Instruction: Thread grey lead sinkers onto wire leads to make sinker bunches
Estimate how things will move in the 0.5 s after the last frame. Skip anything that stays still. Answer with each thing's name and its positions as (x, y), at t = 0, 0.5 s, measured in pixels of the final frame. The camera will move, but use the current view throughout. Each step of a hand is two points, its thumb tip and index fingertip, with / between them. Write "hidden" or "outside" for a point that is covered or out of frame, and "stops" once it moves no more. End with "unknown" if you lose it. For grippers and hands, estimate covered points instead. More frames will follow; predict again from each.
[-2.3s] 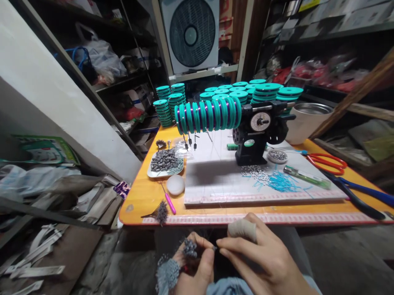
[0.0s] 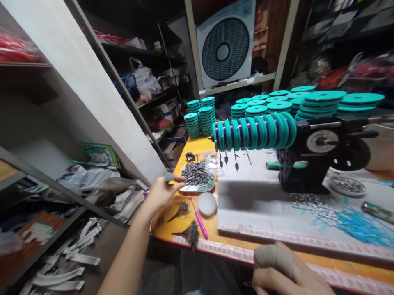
left hand: (186, 183)/(186, 183) (197, 172)/(194, 176)

